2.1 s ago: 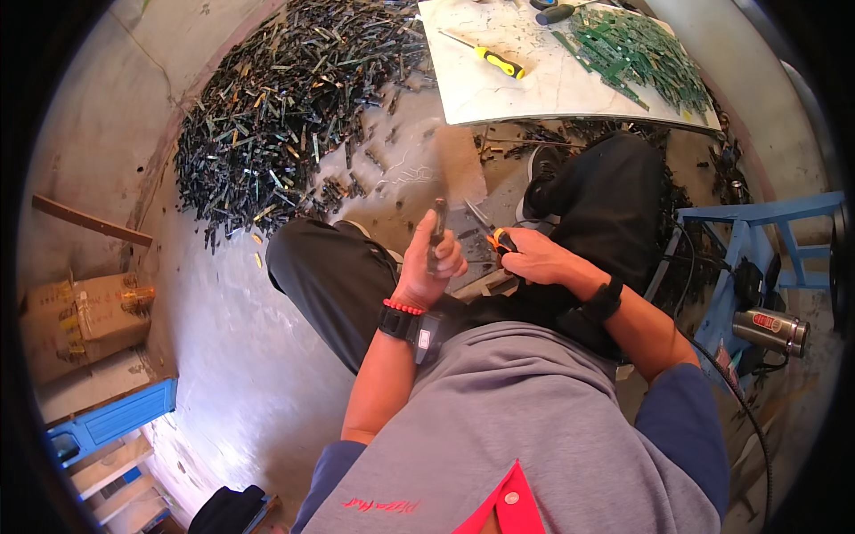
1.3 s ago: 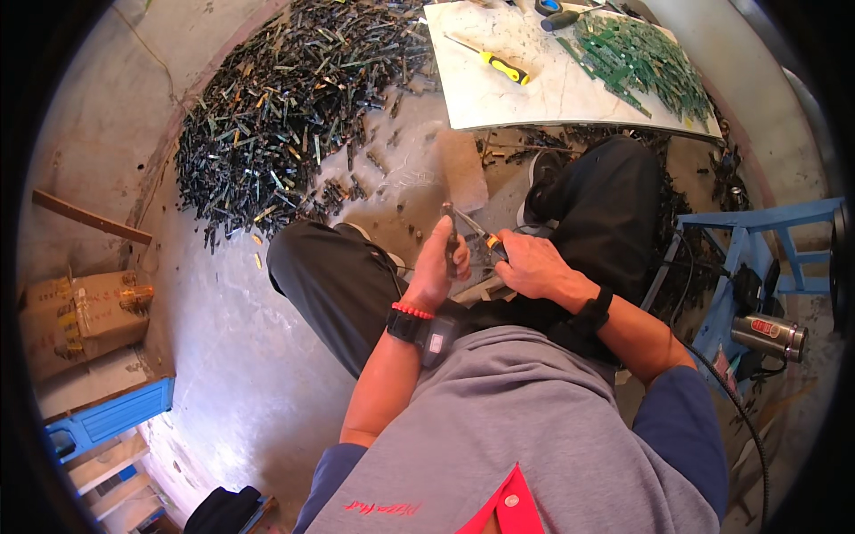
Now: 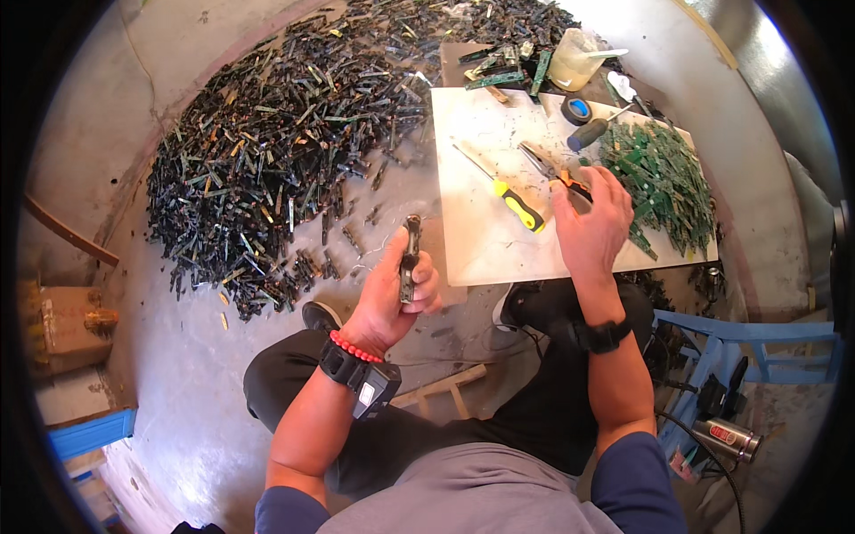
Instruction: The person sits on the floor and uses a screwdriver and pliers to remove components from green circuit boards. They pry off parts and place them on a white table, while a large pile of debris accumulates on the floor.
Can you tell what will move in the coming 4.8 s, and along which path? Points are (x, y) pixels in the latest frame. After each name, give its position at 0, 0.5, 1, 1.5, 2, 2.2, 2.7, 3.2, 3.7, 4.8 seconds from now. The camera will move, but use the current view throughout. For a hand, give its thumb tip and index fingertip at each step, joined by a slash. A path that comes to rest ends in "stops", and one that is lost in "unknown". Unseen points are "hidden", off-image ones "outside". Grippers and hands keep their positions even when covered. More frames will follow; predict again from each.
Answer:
narrow green circuit board: (409, 259) (420, 243) (427, 220) (446, 208) (471, 203) (471, 204) (469, 210) (469, 212) (456, 237) (452, 217)
left hand: (399, 226)/(411, 278) (410, 217)/(431, 261) (391, 199)/(440, 223) (397, 205)/(433, 239) (436, 220)/(449, 258) (441, 222)/(450, 261) (445, 222)/(443, 276) (441, 224)/(437, 281) (434, 240)/(434, 300) (411, 212)/(425, 263)
right hand: (560, 188)/(589, 168) (435, 289)/(440, 261) (463, 224)/(460, 219) (486, 189)/(479, 204) (503, 183)/(485, 193) (503, 183)/(485, 190) (496, 190)/(479, 187) (496, 191)/(471, 188) (487, 202)/(465, 201) (488, 199)/(470, 194)

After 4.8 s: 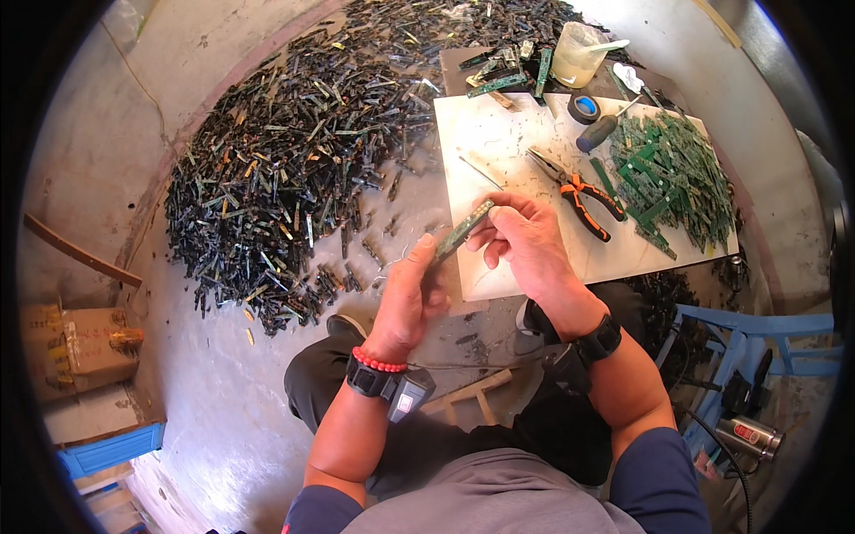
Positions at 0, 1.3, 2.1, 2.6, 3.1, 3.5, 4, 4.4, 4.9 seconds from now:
yellow and black screwdriver: (489, 178) (489, 178) (518, 207) (543, 269) (535, 266) (532, 264) (528, 276) (520, 273) (496, 281)
narrow green circuit board: (460, 234) (418, 258) (411, 244) (418, 241) (423, 241) (443, 247) (437, 252) (433, 247) (418, 253)
left hand: (419, 231)/(436, 282) (365, 218)/(397, 241) (371, 215)/(400, 239) (384, 213)/(410, 238) (386, 214)/(409, 240) (399, 217)/(414, 247) (391, 213)/(415, 247) (383, 215)/(408, 242) (365, 214)/(392, 244)
right hand: (495, 213)/(476, 208) (439, 301)/(430, 273) (535, 226)/(522, 213) (562, 283)/(551, 262) (552, 281)/(543, 259) (546, 278)/(541, 258) (545, 287)/(533, 265) (535, 283)/(524, 264) (514, 288)/(501, 277)

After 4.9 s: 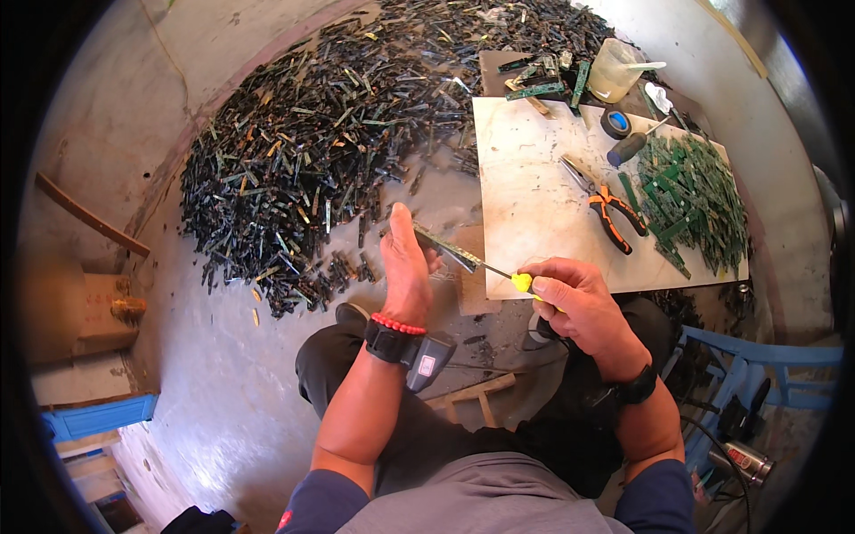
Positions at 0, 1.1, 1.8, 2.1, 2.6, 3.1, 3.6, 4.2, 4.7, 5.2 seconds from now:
yellow and black screwdriver: (521, 282) (503, 286) (494, 297) (489, 300) (497, 302) (493, 306) (483, 309) (481, 301) (477, 300) (488, 295)
narrow green circuit board: (444, 247) (427, 238) (423, 255) (420, 258) (428, 260) (427, 262) (425, 256) (428, 250) (429, 252) (450, 257)
left hand: (396, 203)/(418, 235) (398, 206)/(420, 232) (393, 204)/(418, 240) (399, 202)/(423, 241) (416, 207)/(435, 248) (420, 208)/(432, 251) (414, 206)/(428, 246) (391, 206)/(417, 233) (389, 207)/(417, 232) (409, 208)/(437, 237)
right hand: (538, 290)/(525, 278) (519, 294)/(506, 280) (514, 312)/(502, 291) (514, 315)/(498, 297) (512, 314)/(503, 297) (502, 316)/(498, 299) (492, 319)/(486, 306) (489, 317)/(487, 298) (485, 315)/(478, 300) (498, 306)/(496, 288)

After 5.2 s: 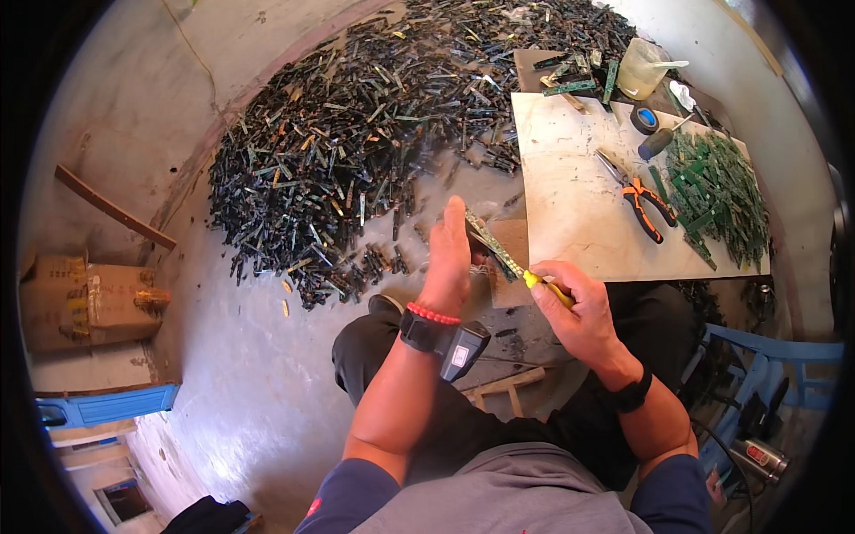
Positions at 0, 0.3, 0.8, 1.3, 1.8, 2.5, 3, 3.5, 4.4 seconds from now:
yellow and black screwdriver: (530, 279) (532, 280) (548, 265) (522, 268) (517, 271) (544, 223) (545, 222) (568, 206) (603, 257)
narrow green circuit board: (492, 244) (488, 243) (491, 245) (497, 255) (490, 251) (497, 269) (502, 275) (519, 252) (516, 239)
left hand: (453, 195)/(479, 225) (450, 194)/(475, 224) (454, 197)/(480, 228) (476, 204)/(497, 239) (462, 201)/(491, 236) (499, 217)/(517, 257) (495, 217)/(525, 263) (511, 224)/(523, 274) (507, 220)/(511, 264)
right hand: (539, 291)/(537, 273) (541, 290)/(538, 270) (549, 280)/(552, 258) (505, 299)/(510, 262) (502, 292)/(506, 262) (532, 239)/(532, 228) (533, 238)/(532, 224) (554, 218)/(555, 210) (608, 269)/(605, 252)

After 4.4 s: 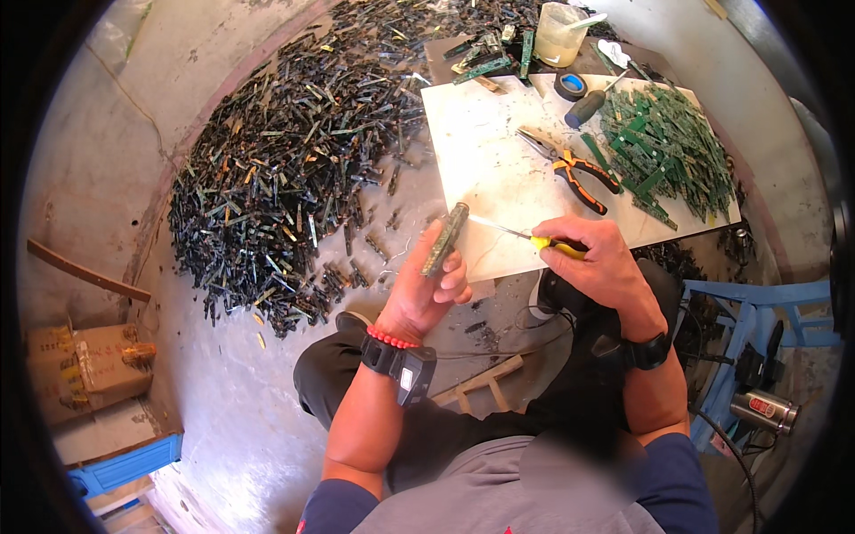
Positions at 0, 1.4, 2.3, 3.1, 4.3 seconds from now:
yellow and black screwdriver: (540, 242) (521, 250) (510, 258) (508, 248) (517, 256)
left hand: (433, 222)/(443, 266) (437, 221)/(445, 267) (445, 227)/(450, 263) (449, 230)/(455, 264) (459, 236)/(463, 274)
right hand: (547, 253)/(542, 235) (526, 255)/(520, 247) (522, 262)/(506, 248) (518, 263)/(512, 245) (527, 264)/(515, 251)

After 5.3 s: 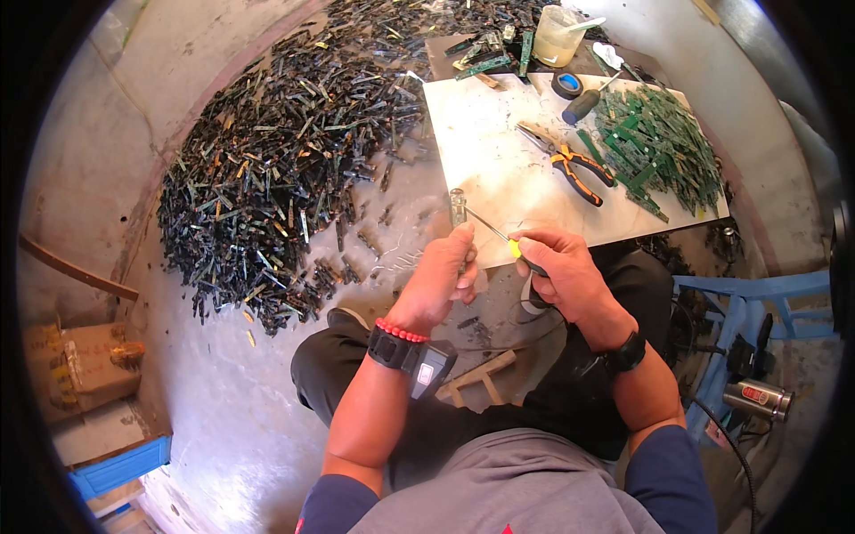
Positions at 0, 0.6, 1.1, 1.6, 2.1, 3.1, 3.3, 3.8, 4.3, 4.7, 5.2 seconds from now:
yellow and black screwdriver: (516, 247) (519, 255) (516, 252) (521, 245) (571, 240) (572, 255) (566, 244) (551, 226) (548, 228) (564, 238) (565, 240)
narrow green circuit board: (460, 227) (462, 232) (461, 229) (464, 237) (517, 275) (512, 263) (510, 261) (509, 260) (506, 261) (517, 261) (508, 260)
left hand: (464, 221)/(469, 258) (467, 229)/(470, 267) (467, 225)/(471, 261) (472, 232)/(478, 269) (518, 270)/(508, 309) (513, 256)/(509, 296) (512, 255)/(509, 296) (508, 252)/(509, 295) (506, 250)/(507, 291) (519, 256)/(507, 296) (510, 252)/(507, 293)
right hand: (524, 246)/(511, 241) (527, 266)/(512, 249) (526, 254)/(511, 246) (530, 257)/(517, 244) (584, 247)/(579, 231) (588, 262)/(600, 264) (584, 245)/(597, 248) (566, 221)/(572, 219) (561, 224)/(566, 217) (582, 234)/(590, 231) (583, 243)/(593, 241)

